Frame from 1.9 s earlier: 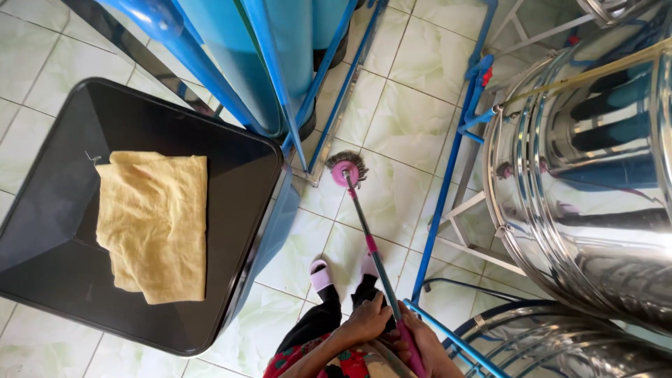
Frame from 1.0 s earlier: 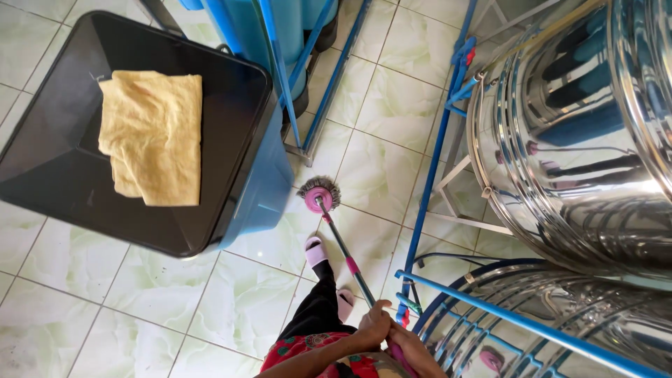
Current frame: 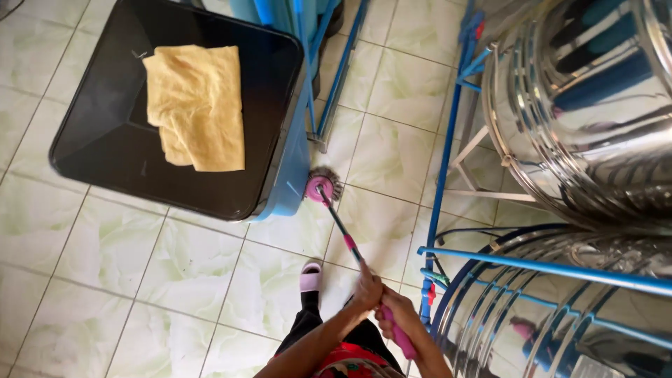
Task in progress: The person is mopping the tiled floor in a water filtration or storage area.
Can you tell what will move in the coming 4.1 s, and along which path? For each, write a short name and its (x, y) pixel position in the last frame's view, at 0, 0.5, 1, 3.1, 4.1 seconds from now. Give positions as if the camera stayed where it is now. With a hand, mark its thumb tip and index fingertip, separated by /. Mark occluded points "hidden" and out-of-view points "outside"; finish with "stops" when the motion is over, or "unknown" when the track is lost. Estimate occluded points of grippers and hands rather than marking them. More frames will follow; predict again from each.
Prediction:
pink spin mop: (350, 242) (366, 299) (376, 253) (373, 269) (407, 223)
left hand: (374, 276)/(359, 262) (393, 358)/(382, 340) (372, 292)/(367, 289) unknown
right hand: (380, 294)/(373, 295) (393, 373)/(385, 359) (367, 303)/(357, 305) (339, 271)/(337, 276) (376, 246)/(371, 246)

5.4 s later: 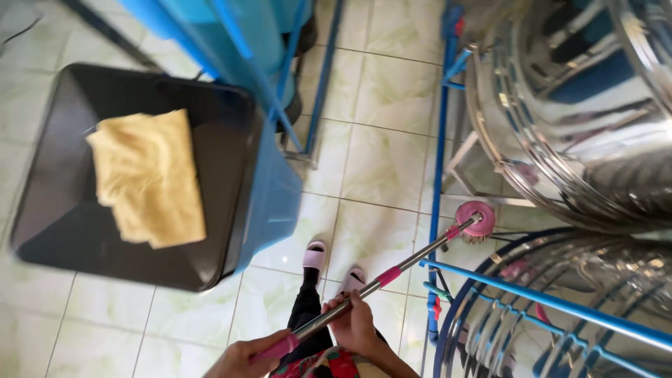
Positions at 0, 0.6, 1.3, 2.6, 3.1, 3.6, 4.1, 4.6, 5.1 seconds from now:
pink spin mop: (388, 276) (321, 251) (365, 372) (326, 362) outside (239, 296) (237, 321) (179, 227) (145, 230)
left hand: (275, 362)/(286, 335) (321, 324)/(314, 309) outside outside outside (274, 335)/(275, 319) (271, 358)/(286, 366) (221, 264)/(231, 270) (194, 259)/(207, 265)
right hand: (356, 291)/(348, 298) (316, 289)/(314, 295) outside outside outside (269, 347)/(269, 349) outside/(265, 372) (200, 270)/(200, 271) (164, 269)/(170, 264)

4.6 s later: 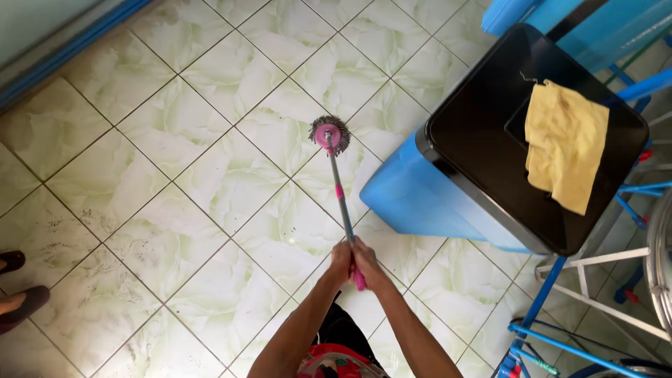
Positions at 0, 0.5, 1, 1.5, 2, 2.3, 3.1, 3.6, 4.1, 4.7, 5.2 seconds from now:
pink spin mop: (340, 192) (305, 176) (291, 130) (315, 111) (301, 154) (289, 133) (297, 74) (305, 17) (309, 78) (319, 79) (288, 118)
left hand: (347, 243)/(354, 254) (326, 225)/(335, 237) (319, 184)/(317, 188) (332, 159)/(333, 168) (331, 201)/(337, 211) (313, 177)/(317, 189) (310, 112)/(304, 113) (309, 63)/(309, 69) (291, 110)/(296, 106) (288, 109)/(293, 111) (253, 145)/(254, 152)
right hand: (353, 244)/(346, 243) (327, 225)/(324, 222) (311, 167)/(304, 165) (326, 143)/(317, 145) (329, 192)/(326, 189) (313, 168)/(309, 167) (308, 108)/(308, 110) (302, 39)/(297, 40) (283, 111)/(285, 111) (277, 97)/(281, 96) (230, 133)/(241, 141)

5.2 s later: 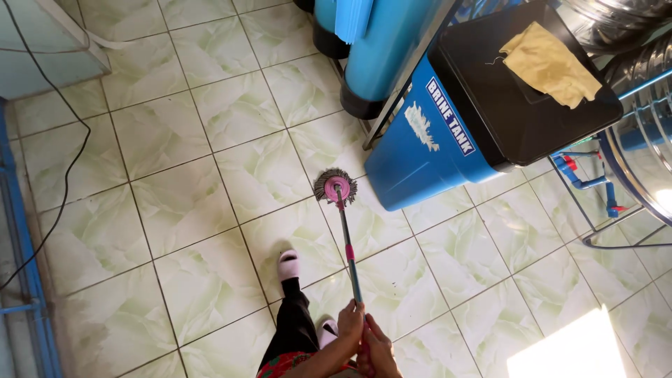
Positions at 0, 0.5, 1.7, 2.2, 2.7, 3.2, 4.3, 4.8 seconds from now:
pink spin mop: (350, 253) (354, 168) (349, 201) (345, 122) (346, 144) (332, 66) (313, 85) (317, 54)
left hand: (364, 300)/(365, 300) (351, 216)/(345, 213) (359, 261)/(362, 263) (350, 170)/(350, 172) (363, 199)/(356, 194) (339, 115)/(344, 116) (324, 145)/(323, 143) (323, 105)/(327, 104)
right hand: (368, 325)/(368, 313) (354, 223)/(355, 215) (363, 275)/(364, 262) (354, 172)/(355, 167) (369, 198)/(366, 194) (343, 112)/(343, 110) (325, 135)/(322, 130) (323, 93)/(320, 89)

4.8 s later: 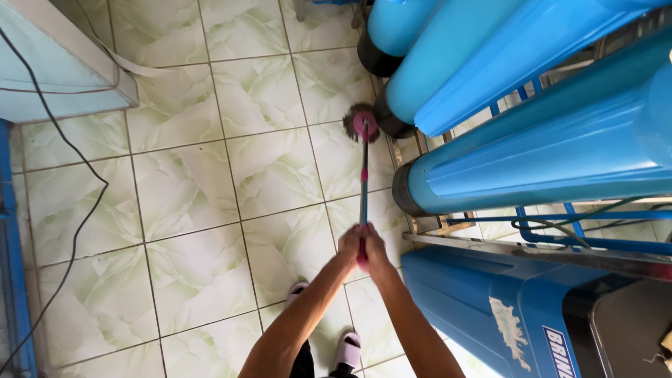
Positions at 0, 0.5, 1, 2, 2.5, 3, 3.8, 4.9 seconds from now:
pink spin mop: (364, 175) (362, 235) (370, 328) (370, 228) (317, 225) (364, 173) (386, 173) (374, 146)
left hand: (360, 230)/(364, 225) (342, 299)/(345, 291) outside (351, 271)/(352, 283) (326, 294)/(329, 292) (360, 233)/(363, 238) (397, 235)/(394, 238) (396, 216)/(394, 208)
right hand: (365, 230)/(363, 225) (349, 304)/(339, 310) outside (355, 274)/(352, 269) (334, 305)/(327, 293) (367, 238)/(362, 230) (399, 233)/(391, 237) (383, 163)/(373, 160)

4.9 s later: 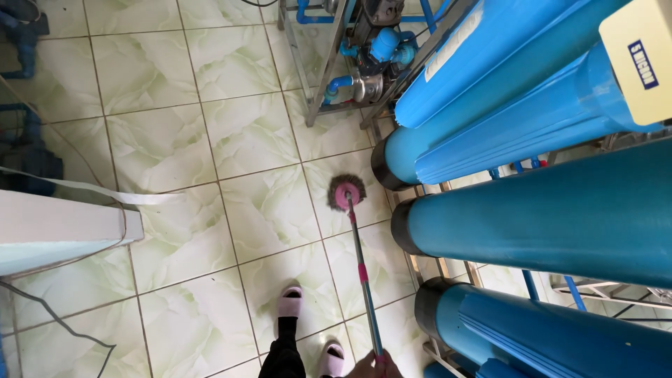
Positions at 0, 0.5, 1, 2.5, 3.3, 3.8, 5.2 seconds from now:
pink spin mop: (363, 273) (366, 184) (347, 226) (344, 196) (308, 274) (296, 218) (267, 50)
left hand: (388, 350)/(384, 336) (357, 238)/(354, 230) (358, 297)/(351, 285) (353, 259)/(352, 250) (337, 314)/(346, 319) (315, 257)/(318, 266) (282, 93)/(282, 92)
right hand: (375, 311)/(363, 306) (362, 239)/(359, 233) (366, 298)/(360, 289) (360, 259)/(357, 251) (341, 329)/(336, 340) (316, 260)/(314, 269) (282, 84)/(279, 84)

